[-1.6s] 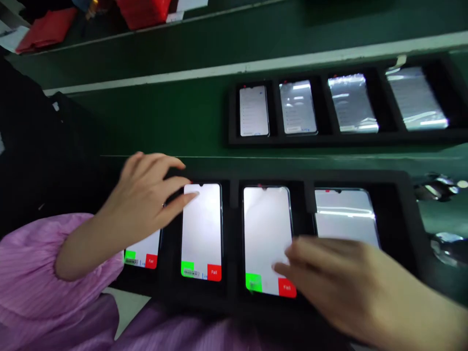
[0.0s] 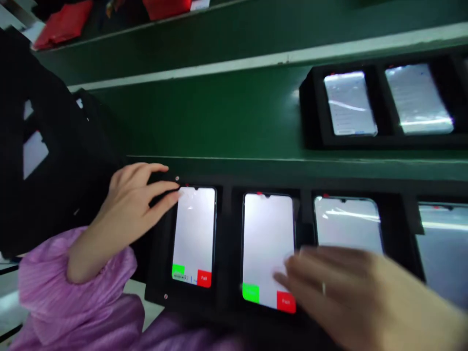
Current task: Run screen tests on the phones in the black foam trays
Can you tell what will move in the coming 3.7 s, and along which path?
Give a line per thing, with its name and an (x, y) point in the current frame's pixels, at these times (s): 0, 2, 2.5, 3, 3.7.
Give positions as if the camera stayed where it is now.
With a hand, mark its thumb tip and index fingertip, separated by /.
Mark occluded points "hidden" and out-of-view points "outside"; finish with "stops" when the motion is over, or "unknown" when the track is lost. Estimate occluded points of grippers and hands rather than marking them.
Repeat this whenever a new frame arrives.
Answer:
clear screen film with barcode label: (194, 236) hidden hidden (201, 181) (195, 230)
left hand: (180, 194)/(184, 191) (171, 199)/(183, 193) (145, 198)/(157, 195) (147, 280)/(159, 265) (148, 316)/(157, 290)

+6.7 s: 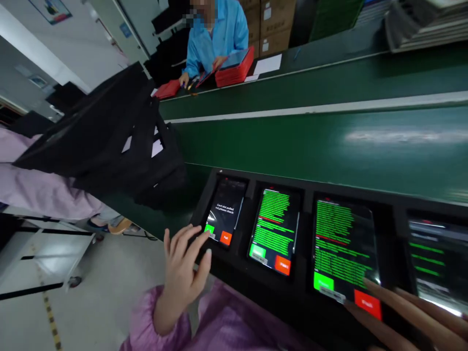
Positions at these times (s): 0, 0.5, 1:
left hand: (204, 247)/(211, 231) (253, 272)/(262, 246) (245, 224)/(246, 202)

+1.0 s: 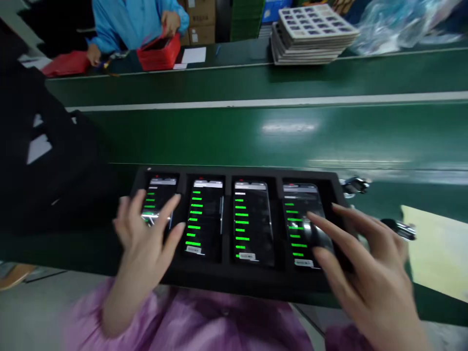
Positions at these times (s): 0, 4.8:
left hand: (176, 220)/(175, 198) (210, 267)/(202, 231)
right hand: (311, 239)/(304, 213) (266, 256)/(256, 243)

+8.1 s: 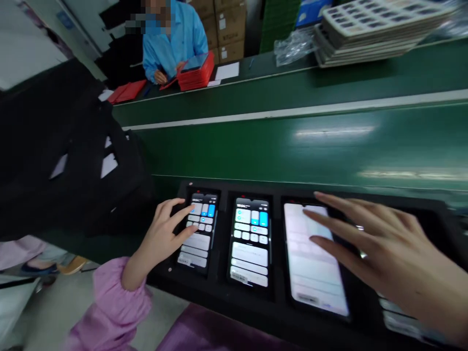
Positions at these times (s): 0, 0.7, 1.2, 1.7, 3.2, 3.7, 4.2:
black foam tray of four phones: (278, 249) (278, 249) (278, 249) (279, 169) (364, 156) stops
clear screen film with barcode label: hidden hidden hidden (389, 282) hidden (380, 234) (399, 242)
left hand: (191, 222)/(193, 207) (241, 234)/(241, 213) (208, 256)/(198, 210) (195, 175)/(183, 159) (335, 269)/(359, 289) (287, 221)/(275, 217) (297, 219)/(280, 215)
right hand: (328, 242)/(310, 215) (391, 253)/(362, 237) unknown

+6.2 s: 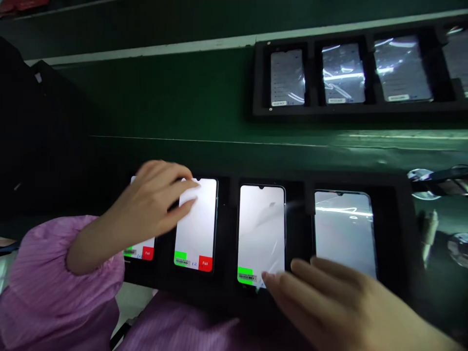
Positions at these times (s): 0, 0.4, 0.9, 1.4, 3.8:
clear screen film with barcode label: (263, 237) (269, 192) (272, 224) stops
clear screen film with barcode label: (197, 226) (197, 226) (197, 226) (198, 226) (211, 219)
clear screen film with barcode label: (140, 239) (140, 239) (140, 239) (140, 239) (126, 216)
left hand: (191, 196)/(198, 192) (183, 184)/(184, 180) (153, 300)/(172, 312) (132, 203)/(143, 205) (119, 185)/(126, 191)
right hand: (288, 281)/(275, 286) (289, 188)/(290, 191) unknown

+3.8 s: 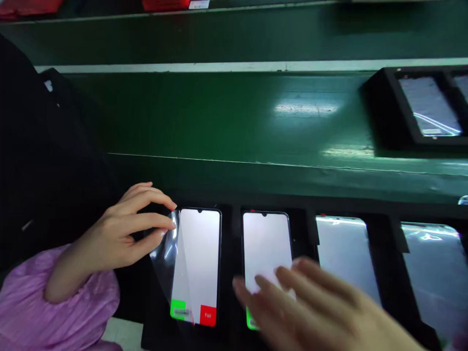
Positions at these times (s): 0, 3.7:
clear screen film with barcode label: (178, 265) (192, 268)
left hand: (161, 220)/(173, 228) outside/(165, 326)
right hand: (272, 295)/(237, 287) outside

